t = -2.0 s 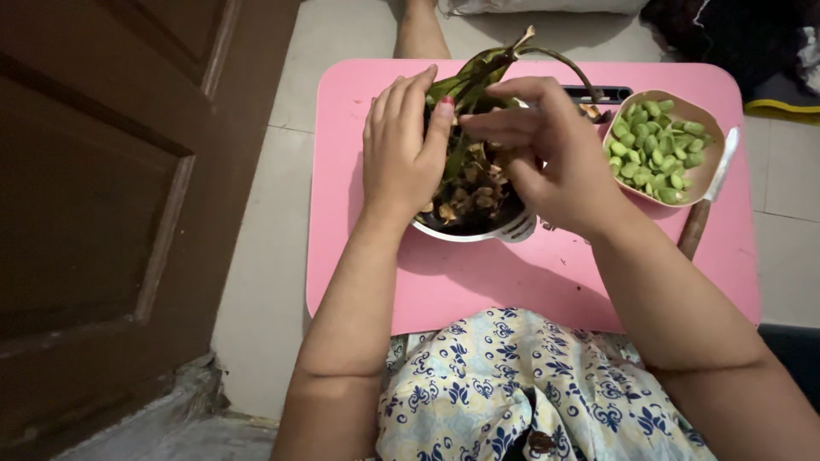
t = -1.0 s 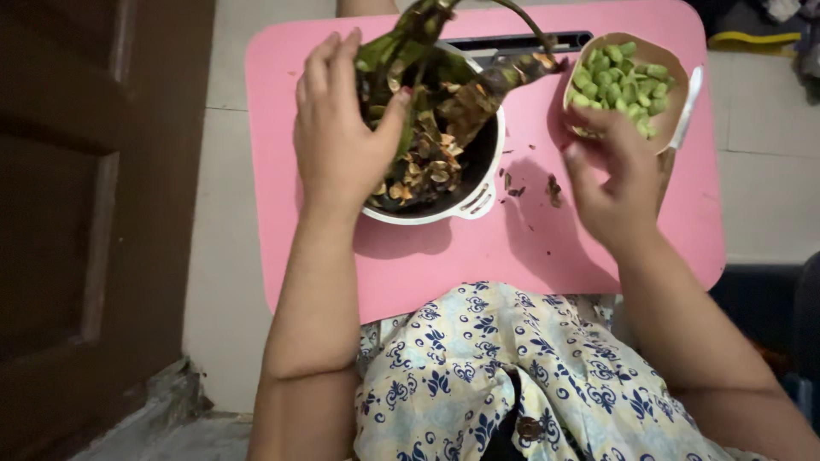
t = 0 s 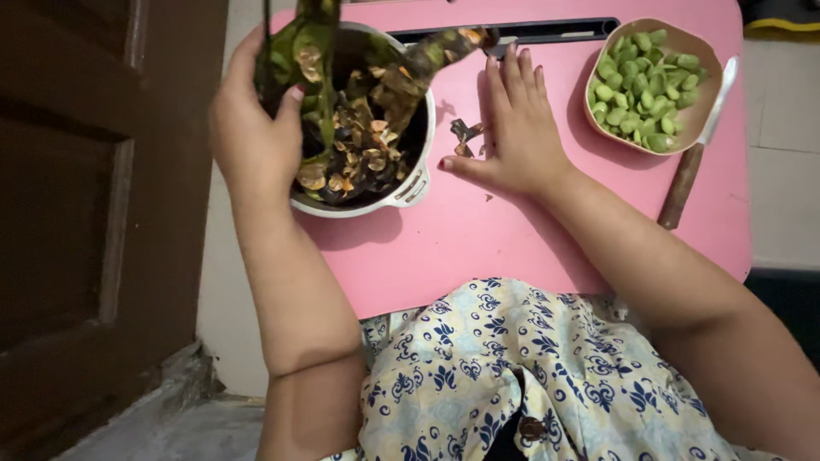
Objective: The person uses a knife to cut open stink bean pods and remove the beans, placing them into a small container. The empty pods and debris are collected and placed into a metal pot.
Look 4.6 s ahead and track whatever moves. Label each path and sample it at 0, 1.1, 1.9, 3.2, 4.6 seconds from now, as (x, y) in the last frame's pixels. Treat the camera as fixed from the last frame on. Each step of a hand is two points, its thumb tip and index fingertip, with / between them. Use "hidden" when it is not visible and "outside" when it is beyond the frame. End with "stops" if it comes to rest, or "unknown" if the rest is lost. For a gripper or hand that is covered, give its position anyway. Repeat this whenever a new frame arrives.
white metal pot of empty pods: (346, 120) (375, 129) (382, 127) (365, 125) (384, 143)
bunch of small pod scraps: (468, 137) (497, 190) (479, 180) hidden (475, 205)
left hand: (298, 93)/(260, 31) (330, 93)/(299, 43) (332, 95)/(303, 34) (309, 92)/(277, 21) (332, 101)/(306, 70)
right hand: (444, 166)/(495, 59) (518, 211)/(524, 155) (523, 186)/(515, 164) (432, 186)/(437, 112) (524, 228)/(509, 184)

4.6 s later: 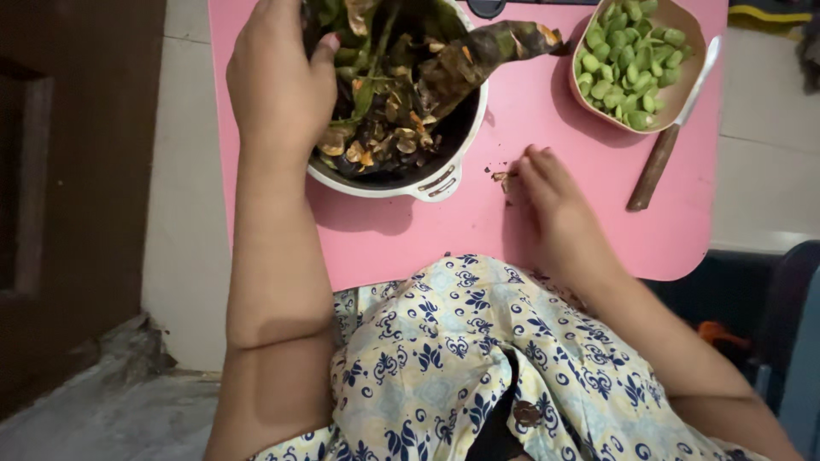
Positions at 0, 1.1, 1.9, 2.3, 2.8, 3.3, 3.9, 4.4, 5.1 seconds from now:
white metal pot of empty pods: (388, 97) (391, 91) (407, 91) (419, 85) (451, 96) (464, 99) (458, 106) (458, 108) (474, 91)
bunch of small pod scraps: (502, 178) (504, 177) (547, 164) (573, 156) hidden hidden hidden hidden hidden
left hand: (332, 40)/outside (337, 41)/outside (349, 48)/outside (357, 44)/outside (416, 52)/outside (416, 44)/outside (400, 60)/outside (401, 57)/outside (415, 35)/outside
right hand: (528, 206)/(520, 157) (513, 204)/(507, 152) (518, 243)/(505, 208) (587, 155)/(583, 142) (499, 106)/(515, 92) (716, 116)/(757, 131) (529, 220)/(518, 180) (588, 176)/(582, 165) (725, 123)/(788, 89)

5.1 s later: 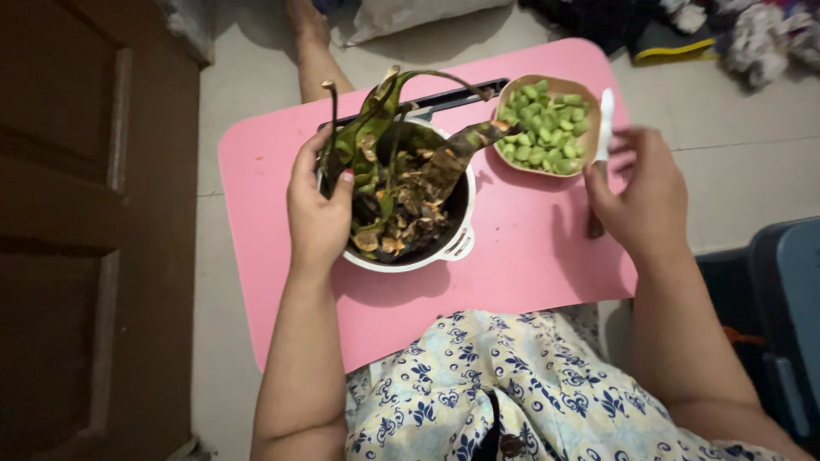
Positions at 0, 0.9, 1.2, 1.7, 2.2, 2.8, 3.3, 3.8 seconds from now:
white metal pot of empty pods: (398, 196) (403, 182) (412, 188) (409, 187) (394, 169) (378, 172) stops
knife with wooden handle: (601, 161) (506, 145) (461, 188) (401, 143) stops
small beige bowl of green beans: (546, 125) (546, 125) (546, 125) (546, 125) (541, 132) (493, 169) stops
left hand: (350, 172)/(332, 129) (346, 168)/(318, 134) (329, 168)/(325, 136) (331, 170)/(331, 138) (318, 173)/(302, 143) (345, 229)/(294, 201) (467, 294)/(477, 261) (496, 332)/(516, 246)
right hand: (588, 165)/(617, 132) (592, 158)/(577, 147) (535, 176)/(525, 165) (559, 91)/(578, 35) (584, 158)/(595, 133) (540, 188)/(539, 194) (484, 261)/(479, 211) (505, 264)/(532, 196)

